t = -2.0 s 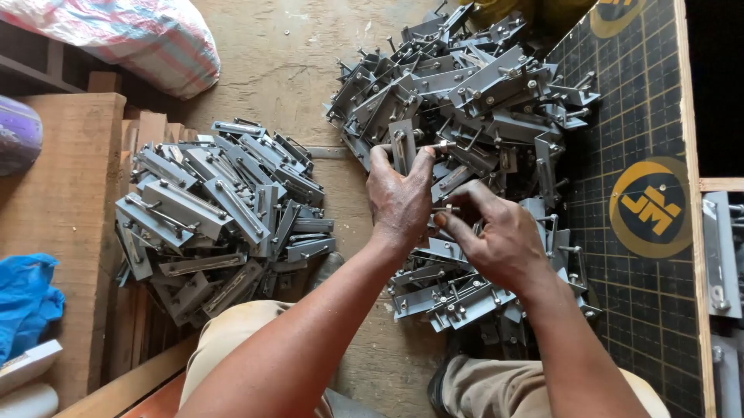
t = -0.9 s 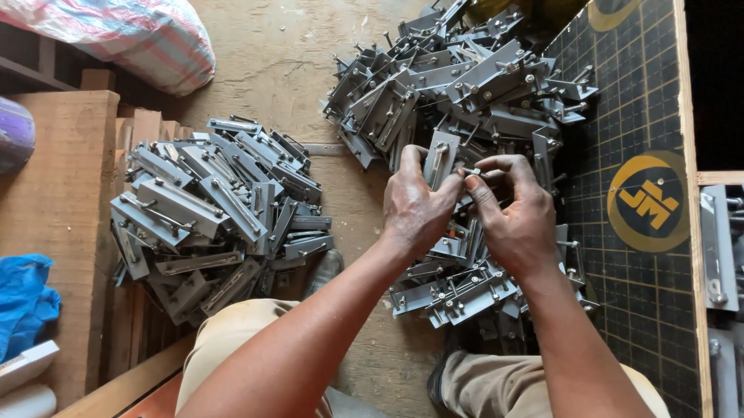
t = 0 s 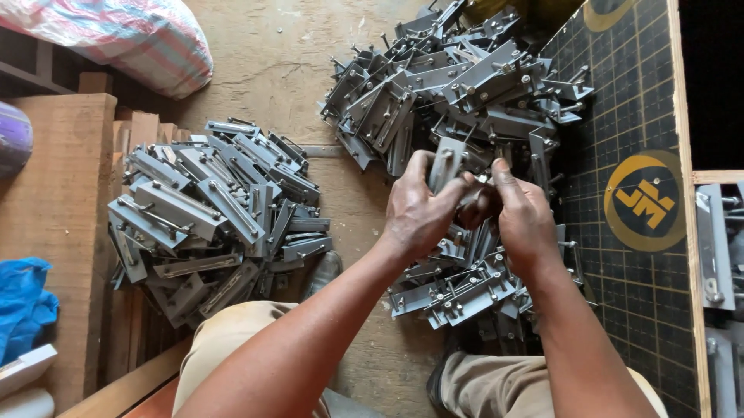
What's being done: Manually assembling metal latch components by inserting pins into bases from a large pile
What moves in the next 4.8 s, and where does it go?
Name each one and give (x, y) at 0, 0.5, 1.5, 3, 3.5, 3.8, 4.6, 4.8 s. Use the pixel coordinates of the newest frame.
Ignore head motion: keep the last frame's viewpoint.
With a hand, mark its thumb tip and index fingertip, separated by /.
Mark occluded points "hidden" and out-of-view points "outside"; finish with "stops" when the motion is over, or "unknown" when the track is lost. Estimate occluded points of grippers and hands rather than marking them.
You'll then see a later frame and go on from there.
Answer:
grey metal latch bracket with bolts: (445, 174) (435, 198) (472, 168) (316, 185) stops
grey metal latch bracket with bolts: hidden hidden hidden hidden hidden hidden (439, 180) (418, 189)
left hand: (467, 180)/(446, 171) (401, 135)/(447, 161) (451, 133)/(469, 142) (340, 175)/(317, 167) (344, 177)/(330, 161) (345, 169)/(335, 160) (401, 171)/(386, 179) (422, 159)/(400, 173)
right hand: (498, 160)/(475, 203) (472, 173)/(457, 192) (505, 165)/(448, 171) (337, 202)/(343, 185) (402, 189)/(404, 182) (466, 177)/(494, 184) (446, 193)/(447, 192) (417, 214)/(417, 216)

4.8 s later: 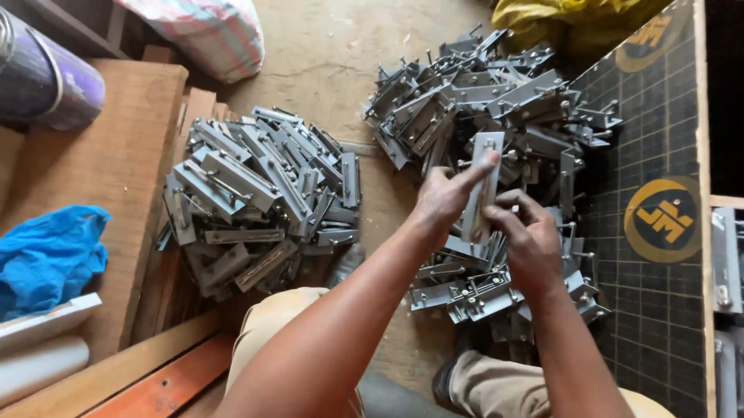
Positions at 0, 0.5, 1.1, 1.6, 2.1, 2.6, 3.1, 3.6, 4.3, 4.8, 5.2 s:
grey metal latch bracket with bolts: (482, 186) (485, 187) (480, 195) (479, 191) (488, 194) (489, 194) (494, 198) stops
left hand: (499, 158)/(454, 174) (511, 199)/(479, 176) (499, 199)/(499, 191) (517, 182)/(488, 182) (508, 184)/(485, 179) (512, 186)/(491, 175) (515, 192)/(494, 180) (523, 196)/(499, 184) stops
right hand: (484, 207)/(483, 209) (542, 178)/(546, 159) (498, 195)/(507, 193) (523, 191)/(527, 181) (528, 197)/(526, 189) (537, 192)/(522, 210) (554, 185)/(532, 212) (536, 201)/(534, 198) (549, 191)/(529, 226) (538, 197)/(526, 204) (541, 198)/(530, 203)

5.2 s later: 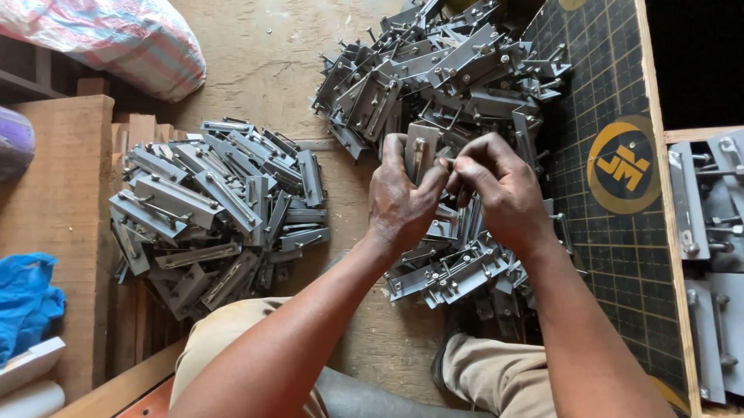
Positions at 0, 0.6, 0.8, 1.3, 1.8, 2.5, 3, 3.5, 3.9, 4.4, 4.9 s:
grey metal latch bracket with bolts: (418, 170) (393, 169) stops
left hand: (443, 158)/(418, 150) (411, 141)/(394, 149) stops
right hand: (459, 157)/(452, 164) (437, 178)/(450, 215) (437, 187)/(446, 196) (434, 194)/(445, 214) (431, 180)/(449, 227) (432, 181)/(449, 222) (428, 199)/(438, 199) (434, 184)/(452, 215) (438, 181)/(452, 215) (430, 195)/(437, 198) (429, 197)/(434, 194)

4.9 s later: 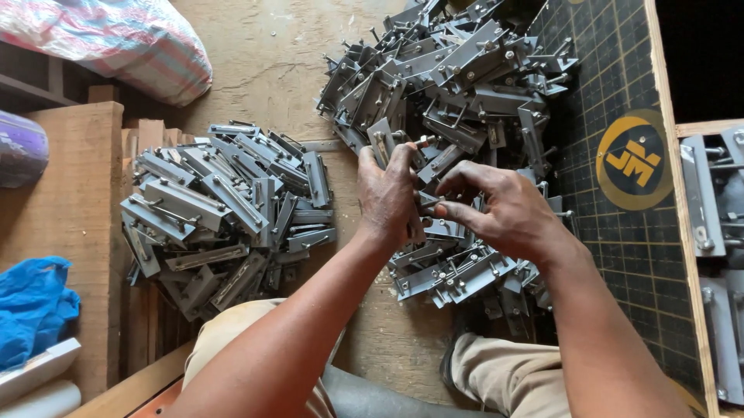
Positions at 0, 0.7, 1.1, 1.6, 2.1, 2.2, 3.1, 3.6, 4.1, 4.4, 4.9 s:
grey metal latch bracket with bolts: (394, 174) (401, 175) (421, 186) (431, 194) (418, 183) (422, 181) (424, 186) (439, 198) (440, 200) (441, 209) (444, 209)
left hand: (412, 142)/(399, 155) (422, 150)/(404, 161) (441, 176)/(422, 171) (462, 185)/(434, 184) (450, 166)/(424, 170) (452, 166)/(430, 169) (445, 173)/(427, 176) (446, 164)/(446, 174) (441, 153)/(435, 180) (445, 156)/(444, 188) (460, 153)/(459, 188)
right hand: (434, 200)/(439, 197) (448, 177)/(453, 167) (456, 154)/(459, 198) (465, 175)/(464, 210) (452, 165)/(453, 189) (458, 169)/(458, 175) (462, 172)/(457, 174) (466, 157)/(462, 147) (458, 164)/(465, 153) (474, 145)/(461, 190) (472, 163)/(470, 173)

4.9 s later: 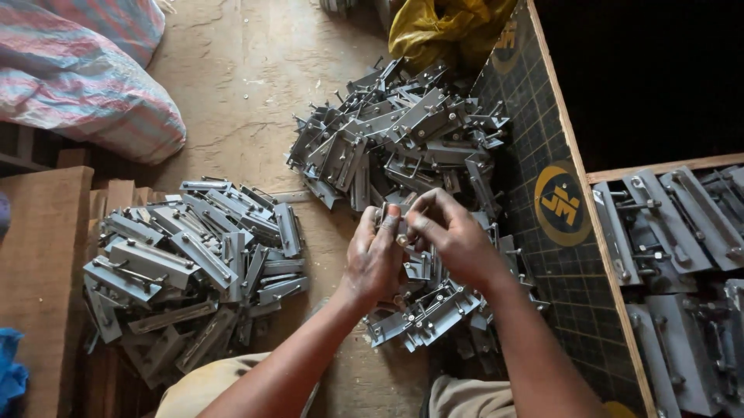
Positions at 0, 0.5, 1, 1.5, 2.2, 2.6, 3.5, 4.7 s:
grey metal latch bracket with bolts: (389, 253) (391, 257) (393, 254) (394, 257) (392, 250) (377, 241) (369, 231) (388, 245)
left hand: (399, 203)/(403, 234) (394, 206)/(399, 235) (398, 204)/(399, 233) (403, 209)/(404, 236) (392, 206)/(396, 230) (360, 191)/(371, 203) (355, 181)/(369, 199) (379, 195)/(385, 213)
right hand: (408, 212)/(409, 220) (413, 198)/(404, 245) (405, 217)/(407, 216) (414, 204)/(409, 240) (404, 206)/(407, 237) (406, 220)/(406, 240) (391, 231)/(394, 232) (421, 202)/(417, 202)

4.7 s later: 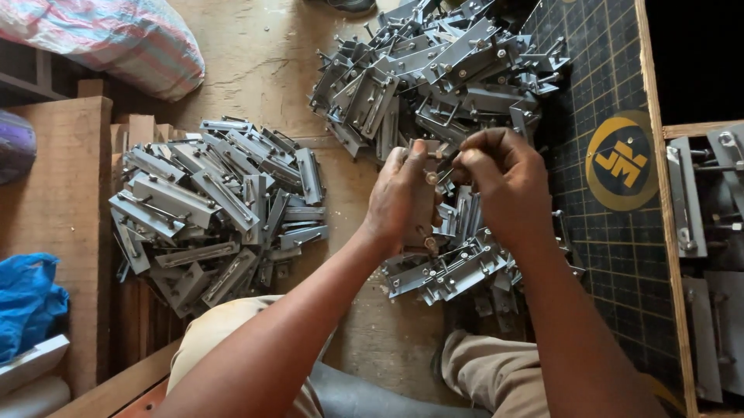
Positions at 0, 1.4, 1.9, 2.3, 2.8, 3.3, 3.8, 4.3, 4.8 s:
grey metal latch bracket with bolts: (423, 200) (416, 200) (430, 206) (435, 215) (394, 180) stops
left hand: (417, 142)/(422, 164) (400, 136)/(425, 165) (415, 141)/(452, 199) (433, 144)/(457, 202) (354, 124)/(374, 145) (335, 123)/(367, 135) (340, 125)/(371, 141) stops
right hand: (466, 153)/(462, 152) (454, 180)/(464, 165) (458, 157)/(454, 131) (460, 163)/(458, 152) (436, 207)/(421, 194) (423, 191)/(430, 218) (418, 224)/(421, 212) (410, 202)/(430, 229) (410, 200)/(442, 229)

